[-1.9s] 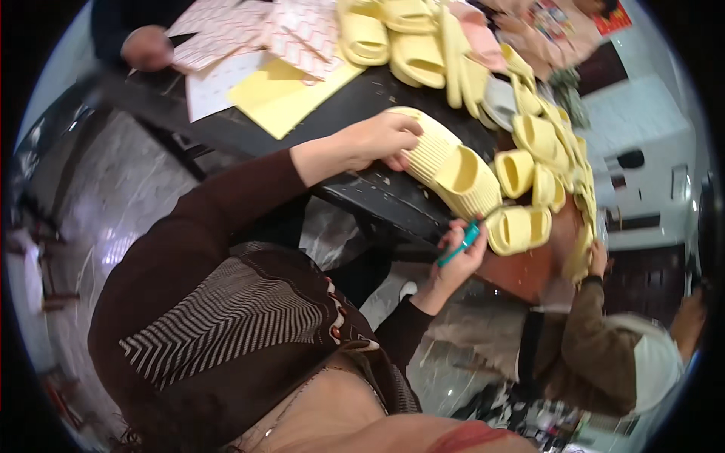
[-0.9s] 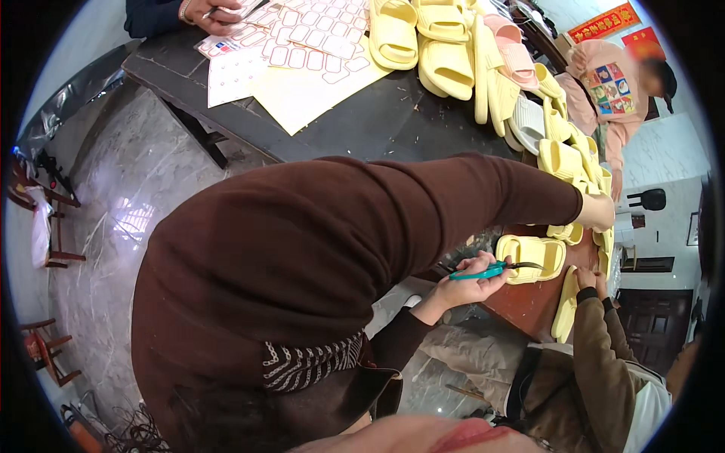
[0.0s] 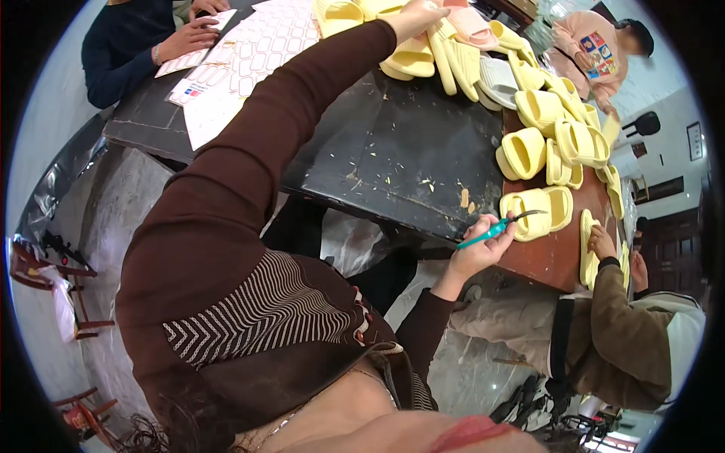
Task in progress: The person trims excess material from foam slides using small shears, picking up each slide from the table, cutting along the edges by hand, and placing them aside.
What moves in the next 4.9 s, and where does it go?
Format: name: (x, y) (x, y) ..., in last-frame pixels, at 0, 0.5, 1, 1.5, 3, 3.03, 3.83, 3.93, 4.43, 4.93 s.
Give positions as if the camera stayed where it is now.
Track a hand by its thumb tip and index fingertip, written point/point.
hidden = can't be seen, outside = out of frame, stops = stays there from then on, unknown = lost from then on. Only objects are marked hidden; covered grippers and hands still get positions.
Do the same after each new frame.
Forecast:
teal-handled shears: (496, 229) (493, 220) (495, 220) (490, 218) (495, 94) (494, 94) (484, 99) (483, 101) (479, 105) (478, 108)
nested pair of yellow foam slides: (455, 59) (456, 51) (407, 110) (392, 120) (360, 148) (358, 149) (355, 153) (356, 154) (354, 158) (363, 155)
left hand: (444, 7)/(431, 10) outside (389, 65)/(394, 55) (366, 75)/(377, 64) (378, 94)/(395, 83) (378, 93)/(394, 83) (375, 91)/(395, 84) (376, 92)/(394, 84) (375, 95)/(395, 87) (377, 85)/(390, 87)
right hand: (485, 213)/(509, 208) (481, 211)/(506, 206) (481, 214)/(505, 208) (475, 211)/(503, 203) (503, 119)/(489, 71) (502, 117)/(487, 70) (498, 121)/(476, 75) (497, 123)/(477, 77) (494, 118)/(471, 77) (477, 125)/(474, 89)

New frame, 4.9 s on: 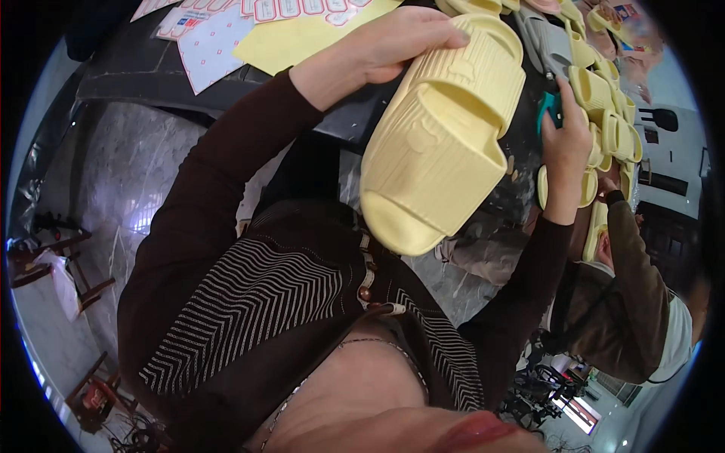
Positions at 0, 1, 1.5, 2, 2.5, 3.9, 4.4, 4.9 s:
teal-handled shears: (551, 97) (544, 95) (541, 98) (553, 105) (559, 142) (539, 161) stops
nested pair of yellow foam slides: (445, 127) (431, 136) (425, 137) (445, 124) (474, 63) (474, 33) (475, 30) (473, 27)
left hand: (466, 46)/(472, 48) (468, 55)/(476, 59) (467, 55)/(472, 61) (457, 37)/(470, 46) (428, 9)/(434, 4) outside outside outside
right hand: (543, 112)/(554, 79) (546, 112)/(549, 72) (543, 115)/(546, 75) (546, 113)/(558, 87) (546, 139)/(559, 127) (522, 172)/(545, 143) (523, 174)/(548, 143) (522, 167)/(548, 147)

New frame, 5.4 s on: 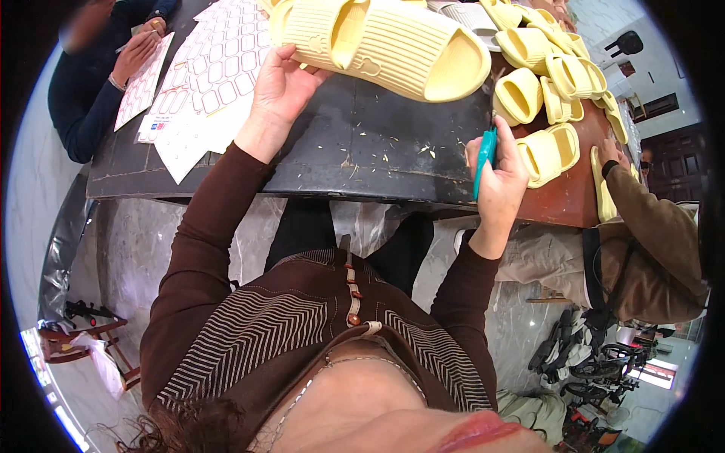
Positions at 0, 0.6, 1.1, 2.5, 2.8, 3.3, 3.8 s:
teal-handled shears: (491, 136) (474, 134) (475, 131) (460, 136) (447, 129) (451, 131) (454, 133)
nested pair of yellow foam slides: (376, 44) (375, 41) hidden outside outside outside (540, 19)
right hand: (470, 149)/(486, 115) (464, 149)/(476, 113) (461, 144)/(476, 109) (453, 148)/(475, 135) (442, 140)/(462, 127) stops

